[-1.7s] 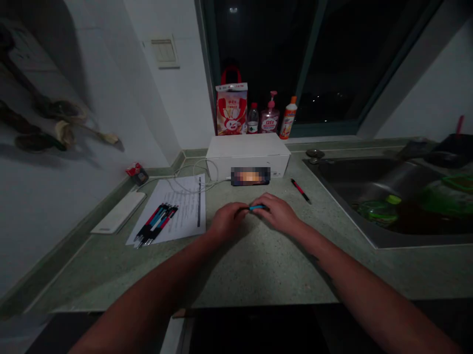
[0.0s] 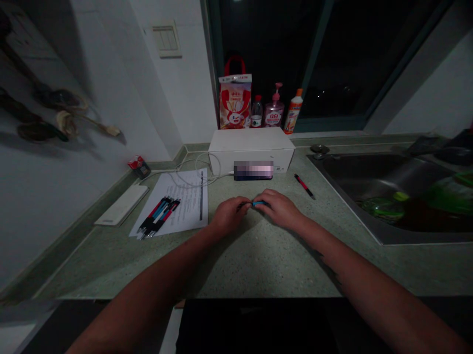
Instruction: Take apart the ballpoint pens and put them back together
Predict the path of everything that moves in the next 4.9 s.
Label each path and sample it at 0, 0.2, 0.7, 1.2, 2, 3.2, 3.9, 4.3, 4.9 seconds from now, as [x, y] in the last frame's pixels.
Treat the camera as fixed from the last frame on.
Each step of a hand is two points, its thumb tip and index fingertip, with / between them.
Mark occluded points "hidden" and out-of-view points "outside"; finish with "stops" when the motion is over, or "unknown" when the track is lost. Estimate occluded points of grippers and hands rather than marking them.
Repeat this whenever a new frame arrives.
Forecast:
blue pen barrel: [261, 204] [263, 200] [278, 184] [262, 196] [257, 198] stops
black pen grip section: [245, 205] [244, 204] [244, 203] [253, 225] [253, 225] [253, 225] [255, 225] [249, 216] [240, 204]
thin white ink refill: hidden [251, 203] [259, 202] [268, 229] [268, 229] [268, 229] [268, 227] [255, 208] [253, 204]
left hand: [249, 206]/[252, 206] [245, 200]/[247, 211] [247, 206]/[250, 204] [256, 210]/[253, 205] [249, 202]/[249, 202] [247, 208]/[248, 207] [257, 229]/[256, 227] [249, 213]/[250, 210] [242, 205]/[245, 205]
right hand: [256, 206]/[253, 205] [260, 202]/[258, 203] [272, 184]/[271, 182] [258, 199]/[255, 195] [261, 198]/[254, 197] [264, 202]/[260, 199] [261, 201]/[261, 204] [257, 210]/[257, 211] [262, 205]/[259, 206]

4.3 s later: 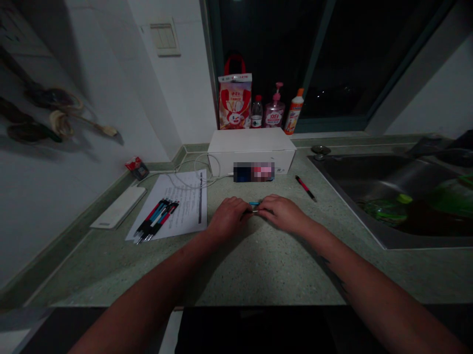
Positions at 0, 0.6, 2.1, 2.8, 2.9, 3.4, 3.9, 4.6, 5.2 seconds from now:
black pen grip section: [248, 219] [240, 207] [250, 204] [252, 204] [252, 204] [253, 205] [255, 206] [255, 222] [256, 223]
left hand: [249, 215]/[250, 213] [242, 208]/[245, 208] [248, 208]/[249, 205] [247, 207]/[250, 207] [247, 208]/[251, 208] [248, 208]/[251, 207] [248, 209]/[251, 208] [237, 200]/[240, 202] [238, 211]/[242, 206]
right hand: [257, 213]/[257, 214] [262, 207]/[259, 208] [260, 202]/[259, 205] [257, 206]/[257, 211] [258, 206]/[257, 210] [256, 208]/[252, 207] [257, 209]/[255, 208] [257, 219]/[255, 217] [263, 204]/[261, 208]

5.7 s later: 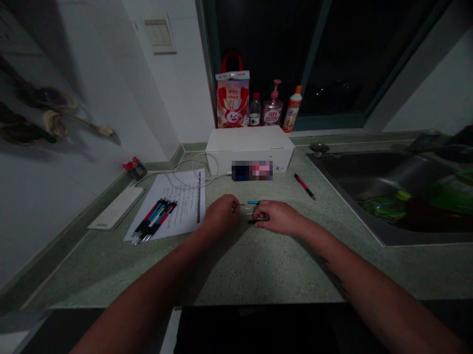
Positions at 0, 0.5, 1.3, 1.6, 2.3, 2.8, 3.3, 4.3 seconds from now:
black pen grip section: [254, 221] [255, 207] [255, 205] [256, 204] [256, 203] [253, 203] [259, 223] [260, 225]
left hand: [235, 208]/[239, 208] [247, 209]/[249, 208] [249, 206]/[247, 205] [249, 206]/[246, 205] [248, 205]/[246, 204] [247, 203]/[246, 206] [249, 224]/[252, 223] [241, 211]/[244, 212]
right hand: [257, 224]/[256, 221] [257, 211]/[257, 209] [257, 208]/[257, 206] [255, 208]/[253, 201] [255, 207]/[254, 202] [257, 204]/[259, 213] [263, 212]/[263, 213] [265, 212]/[264, 214]

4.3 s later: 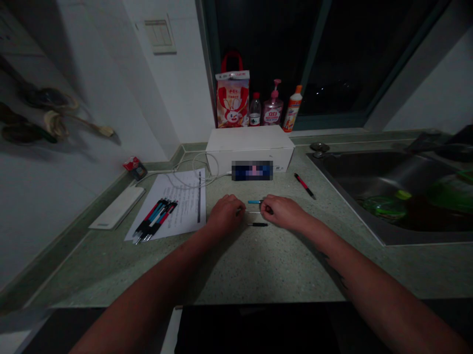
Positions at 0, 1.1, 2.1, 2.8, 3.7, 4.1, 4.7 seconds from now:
left hand: [241, 210]/[245, 212] [240, 205]/[243, 206] [243, 206]/[248, 206] [247, 211]/[252, 212] [241, 206]/[244, 207] [242, 204]/[244, 205] [252, 210]/[250, 202]
right hand: [265, 212]/[265, 214] [265, 206]/[265, 209] [265, 207]/[264, 209] [263, 211]/[262, 213] [263, 205]/[262, 204] [259, 206]/[258, 205] [262, 202]/[255, 196]

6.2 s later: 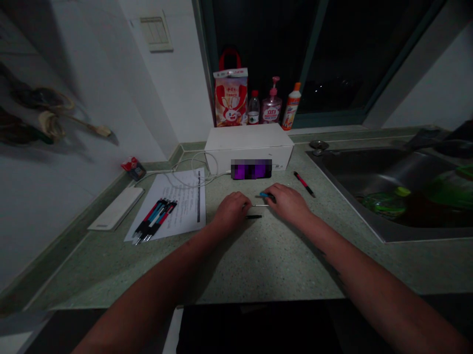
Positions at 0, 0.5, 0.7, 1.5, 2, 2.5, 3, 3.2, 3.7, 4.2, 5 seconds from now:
blue pen barrel: [267, 196] [272, 191] [272, 191] [269, 188] [267, 194] [266, 198] [260, 203] [258, 204] [259, 205] [258, 204] [258, 201]
black pen grip section: [254, 216] [254, 216] [254, 216] [254, 217] [240, 199] [241, 202] [243, 205] [242, 205] [243, 205] [243, 204] [244, 200]
thin white ink refill: [258, 206] [251, 193] [251, 193] [267, 200] [254, 197] [253, 199] hidden hidden hidden hidden hidden
left hand: [248, 206]/[250, 208] [233, 194]/[236, 197] [232, 194]/[235, 197] [257, 223]/[259, 216] [242, 200]/[247, 196] [243, 203]/[249, 200] [245, 208]/[249, 205] [246, 207]/[250, 204] [246, 207]/[249, 205] [248, 208]/[250, 203] [244, 201]/[243, 199]
right hand: [268, 197]/[264, 196] [272, 193]/[270, 191] [272, 193]/[269, 192] [269, 192]/[266, 187] [268, 197]/[263, 194] [265, 199]/[260, 198] [256, 205]/[252, 205] [255, 206]/[251, 205] [253, 208]/[253, 204] [254, 204]/[253, 208] [255, 201]/[254, 205]

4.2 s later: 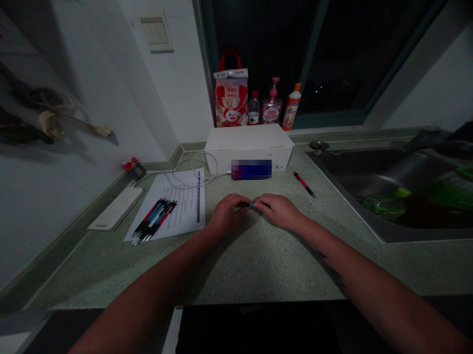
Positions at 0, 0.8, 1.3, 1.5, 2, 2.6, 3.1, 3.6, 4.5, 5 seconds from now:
blue pen barrel: [258, 205] [258, 201] [258, 201] [259, 202] [263, 200] [258, 199] [262, 192] [262, 205] stops
black pen grip section: [243, 205] [244, 200] [244, 201] [245, 201] [246, 200] [243, 199] [248, 201] [264, 225] stops
left hand: [248, 209]/[250, 203] [244, 202]/[243, 200] [243, 202]/[245, 200] [243, 202]/[245, 201] [243, 201]/[244, 201] [240, 197]/[241, 197] [245, 205]/[244, 205] [263, 230]/[261, 229] [261, 228]/[261, 228] [262, 228]/[263, 225]
right hand: [254, 205]/[253, 209] [255, 202]/[254, 205] [256, 201]/[255, 205] [257, 202]/[255, 205] [257, 204]/[257, 200] [259, 202]/[257, 202] [265, 189]/[267, 185] [259, 193]/[262, 189] [259, 194]/[264, 190] [261, 191]/[265, 184]

